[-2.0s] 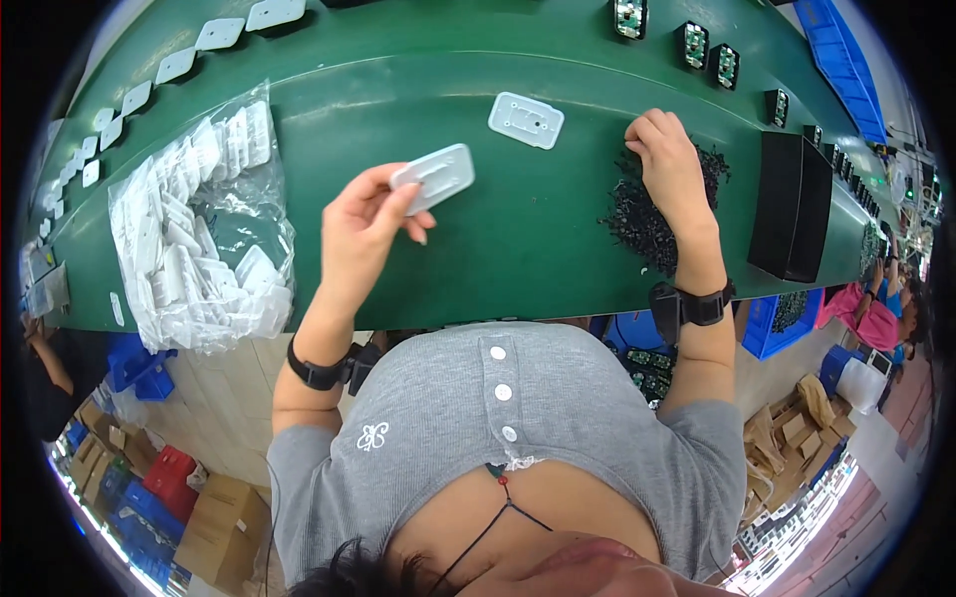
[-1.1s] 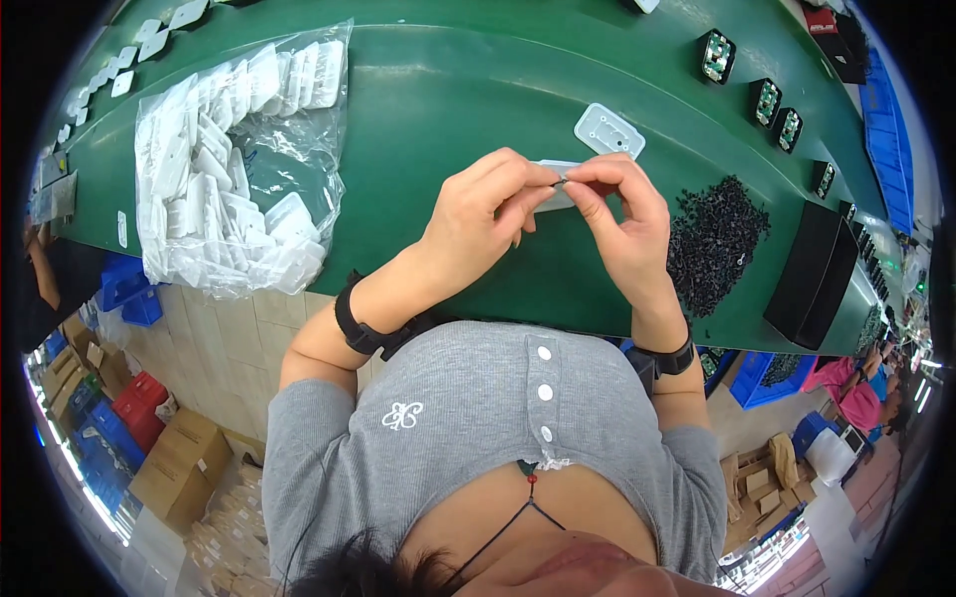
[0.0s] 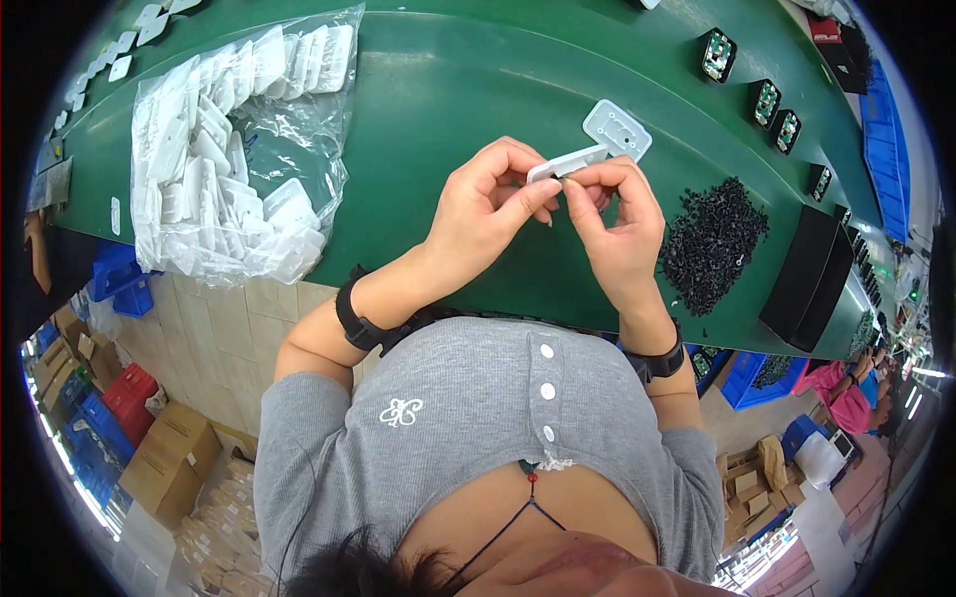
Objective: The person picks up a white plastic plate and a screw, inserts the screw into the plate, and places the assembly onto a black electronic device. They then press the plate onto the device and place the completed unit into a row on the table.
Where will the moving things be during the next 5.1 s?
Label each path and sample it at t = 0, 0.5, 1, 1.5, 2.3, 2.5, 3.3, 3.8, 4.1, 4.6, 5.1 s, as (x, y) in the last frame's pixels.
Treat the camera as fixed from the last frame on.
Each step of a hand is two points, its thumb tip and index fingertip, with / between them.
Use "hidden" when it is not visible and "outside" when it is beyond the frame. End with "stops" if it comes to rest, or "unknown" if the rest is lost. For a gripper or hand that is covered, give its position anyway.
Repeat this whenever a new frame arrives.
white plastic plate: (568, 164) (577, 177) (489, 133) (496, 124) hidden hidden hidden hidden (546, 126) (696, 44) (697, 28)
black electronic device: (717, 55) (717, 55) (713, 49) (700, 131) (526, 133) (521, 133) (528, 131) (531, 132) (535, 107) (685, 27) (675, 27)
small black screw: (557, 178) (519, 149) (483, 124) (494, 116) hidden hidden hidden hidden hidden hidden hidden
left hand: (551, 182)/(548, 174) (555, 188)/(551, 186) (475, 95)/(478, 93) (500, 158)/(489, 91) (461, 147)/(511, 110) (458, 153)/(503, 118) (469, 150)/(511, 115) (498, 175)/(512, 118) (530, 142)/(510, 107) (268, 194)/(263, 169) (285, 226)/(274, 195)
right hand: (565, 185)/(578, 180) (578, 184)/(602, 169) (685, 35)/(721, 27) (709, 137)/(734, 114) (555, 153)/(534, 111) (553, 152)/(525, 115) (563, 149)/(535, 114) (563, 149)/(534, 113) (556, 131)/(567, 70) (705, 45)/(703, 20) (700, 28)/(694, 16)

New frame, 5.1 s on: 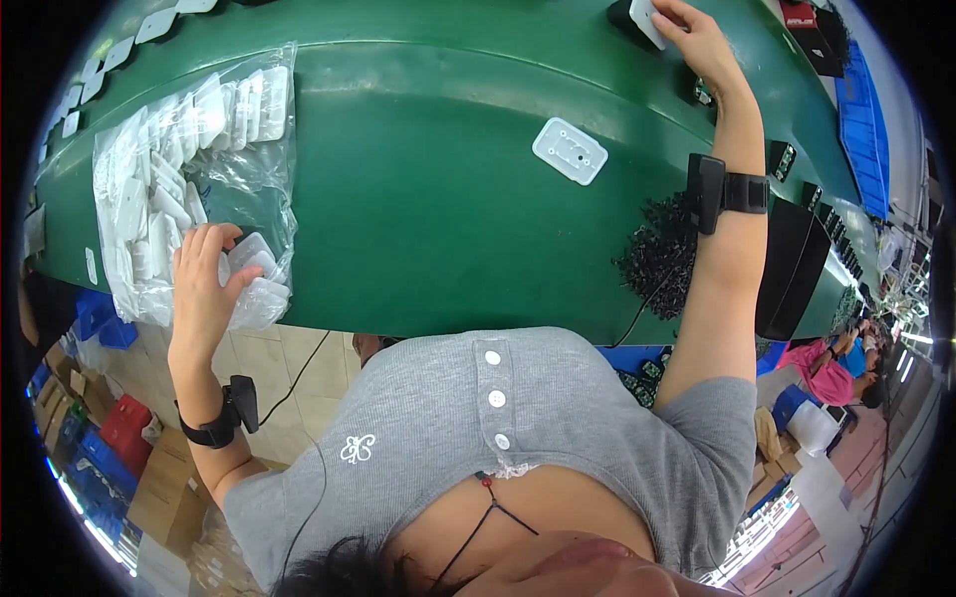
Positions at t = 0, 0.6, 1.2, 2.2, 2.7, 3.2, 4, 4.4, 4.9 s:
white plastic plate: (648, 19) (635, 12) (620, 3) stops
black electronic device: (627, 18) hidden hidden (595, 1) stops
white plastic plate: hidden hidden (363, 172) (522, 180) (539, 233) (506, 157) (507, 181) (510, 191) (479, 151)
white plastic plate: (252, 257) (244, 246) hidden (260, 236) stops
small black screw: hidden hidden (652, 201) (527, 189) (526, 180) (525, 170) (504, 188) (500, 193) (470, 143)
left hand: (248, 267)/(234, 240) (233, 236)/(218, 228) (331, 173)/(324, 149) (511, 194)/(514, 189) (514, 234)/(520, 218) (504, 178)/(496, 148) (491, 195)/(489, 190) (492, 197)/(498, 189) (446, 126)/(452, 120)
right hand: (653, 18)/(647, 5) (671, 184)/(685, 173) (656, 208)/(662, 207) (537, 199)/(540, 188) (537, 190)/(546, 182) (532, 190)/(548, 186) (503, 205)/(517, 200) (506, 202)/(529, 183) (564, 132)/(587, 98)

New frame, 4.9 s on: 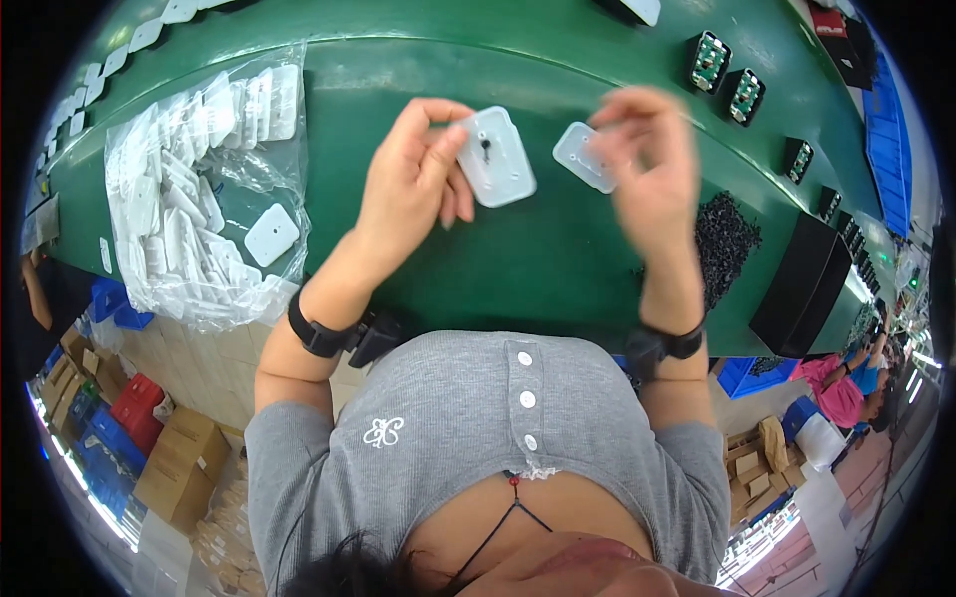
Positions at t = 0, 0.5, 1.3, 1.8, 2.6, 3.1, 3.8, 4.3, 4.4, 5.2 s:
white plastic plate: (494, 155) (469, 134) (482, 174) (487, 173) stops
black electronic device: (707, 63) (700, 72) (679, 191) (679, 191) (679, 191) (679, 191) (700, 186) (692, 193) (689, 192) (664, 179)
small black screw: (485, 146) (484, 157) (482, 175) (498, 168) hidden hidden (499, 168) stops
left hand: (461, 128)/(467, 121) (469, 125)/(472, 80) (452, 181)/(471, 136) (453, 181)/(476, 139) (454, 181)/(481, 143) (453, 179)/(482, 142) (455, 181)/(490, 148) (446, 194)/(483, 165) (446, 193)/(485, 166) (454, 182)/(481, 134)
right hand: (583, 139)/(608, 103) (705, 58)/(719, 42) (521, 172)/(512, 161) (512, 168)/(515, 163) (507, 169)/(508, 162) (512, 170)/(507, 162) (694, 192)/(715, 158) (682, 184)/(705, 153) (633, 184)/(644, 158) (656, 198)/(680, 163)

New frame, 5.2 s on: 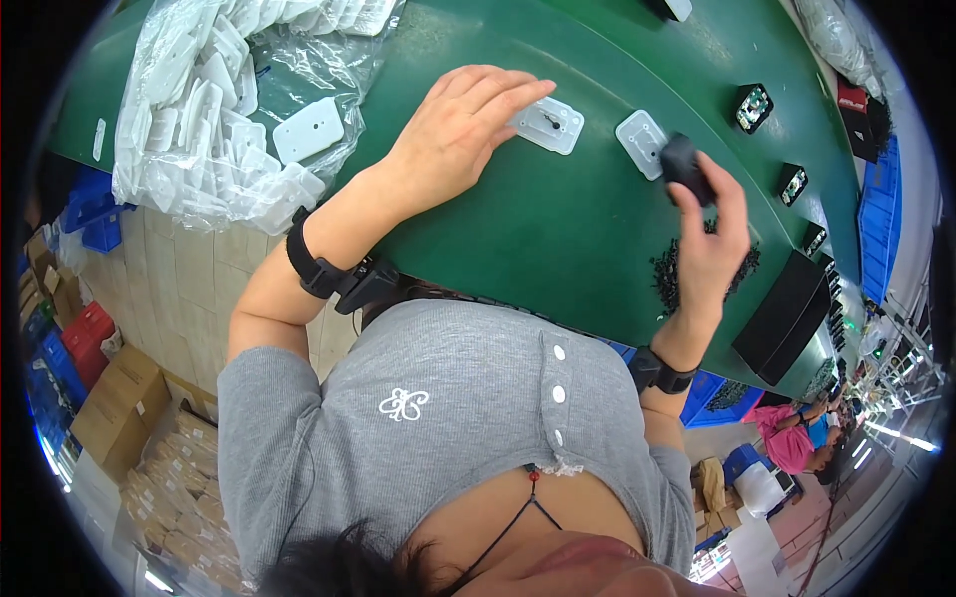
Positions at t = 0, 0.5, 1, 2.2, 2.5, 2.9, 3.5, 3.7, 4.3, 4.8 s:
white plastic plate: (545, 122) (519, 117) (540, 104) (540, 104) (540, 104) (540, 104) (540, 104) (540, 104) (540, 104) hidden
black electronic device: (687, 169) (559, 122) (588, 140) (581, 152) (587, 160) (579, 164) (580, 170) (595, 174) (601, 120) (574, 139)
left hand: (503, 125)/(548, 84) (495, 113)/(537, 72) (576, 151)/(587, 117) (571, 168)/(574, 119) (573, 172)/(576, 132) (567, 169)/(570, 127) (569, 173)/(582, 128) (578, 164)/(611, 128) (519, 101)/(550, 53) (506, 127)/(567, 107)
right hand: (677, 185)/(703, 158) (571, 145)/(576, 97) (629, 146)/(614, 123) (594, 159)/(602, 154) (597, 169)/(604, 162) (585, 166)/(590, 162) (580, 185)/(605, 133) (646, 186)/(631, 130) (611, 145)/(629, 97) (583, 156)/(586, 113)

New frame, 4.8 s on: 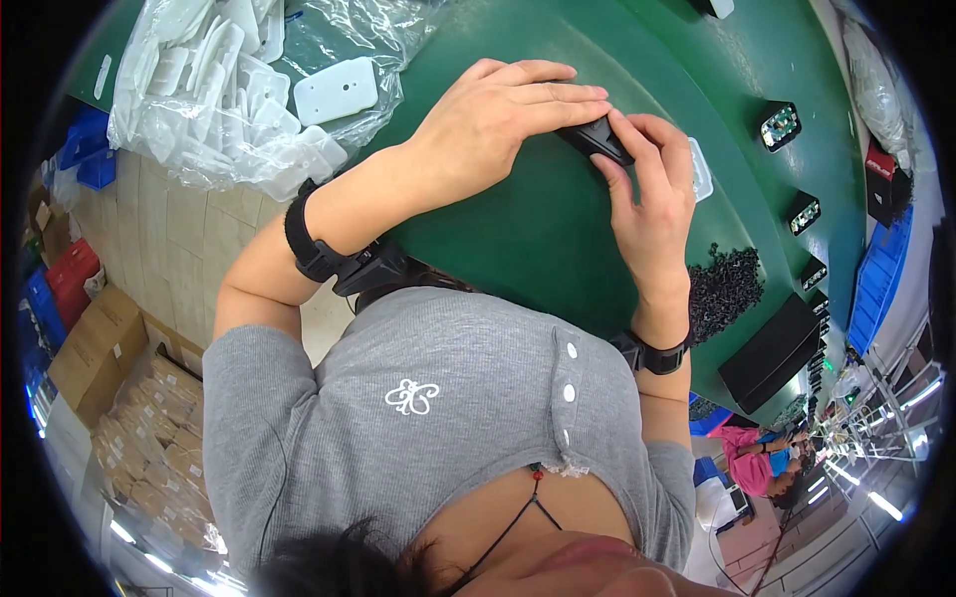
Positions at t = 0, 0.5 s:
left hand: (529, 112)/(596, 103) (547, 140)/(601, 101)

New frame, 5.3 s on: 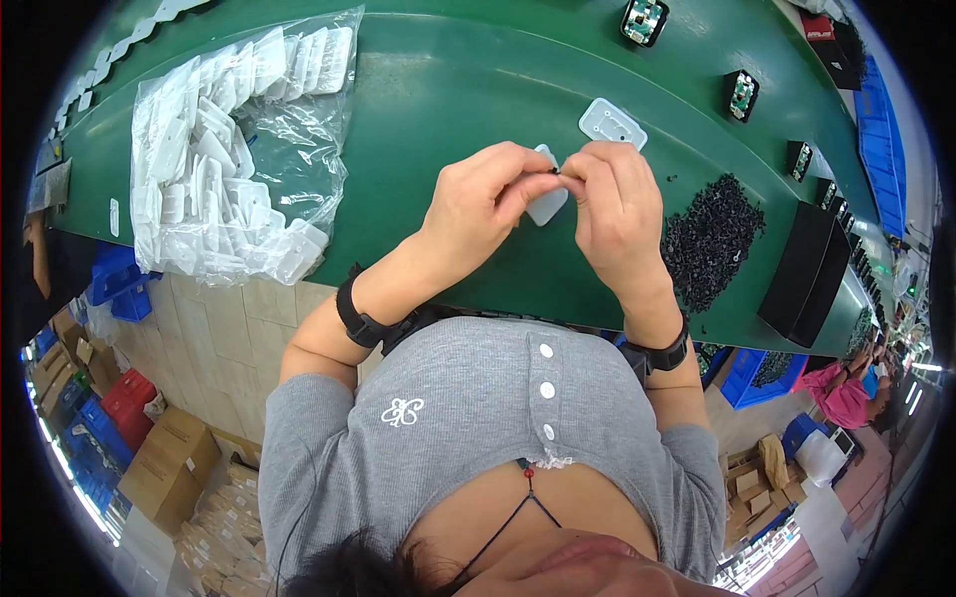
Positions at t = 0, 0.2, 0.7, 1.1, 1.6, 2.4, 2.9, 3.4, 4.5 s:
white plastic plate: (545, 187) (546, 183) (540, 160) (540, 159) (540, 170) (453, 148) (493, 184) hidden hidden
black electronic device: hidden hidden hidden hidden hidden (500, 18) (543, 122) (489, 188) (493, 190)
white plastic plate: hidden hidden hidden hidden hidden (491, 52) (520, 137) (532, 130) (532, 130)
small black screw: (556, 170) (556, 164) (540, 162) (536, 163) (524, 165) (453, 141) (497, 183) hidden hidden
left hand: (548, 174)/(544, 166) (545, 175)/(544, 166) (524, 161)/(530, 146) (530, 172)/(523, 162) (497, 155)/(510, 147) (464, 194)/(444, 128) (466, 206)/(482, 162) (432, 199)/(468, 164) (434, 191)/(478, 163)
right hand: (573, 171)/(581, 163) (566, 169)/(574, 162) (556, 174)/(565, 170) (537, 177)/(548, 173) (532, 176)/(543, 170) (492, 5)/outside (561, 148)/(569, 105) (515, 206)/(504, 165) (522, 202)/(509, 161)

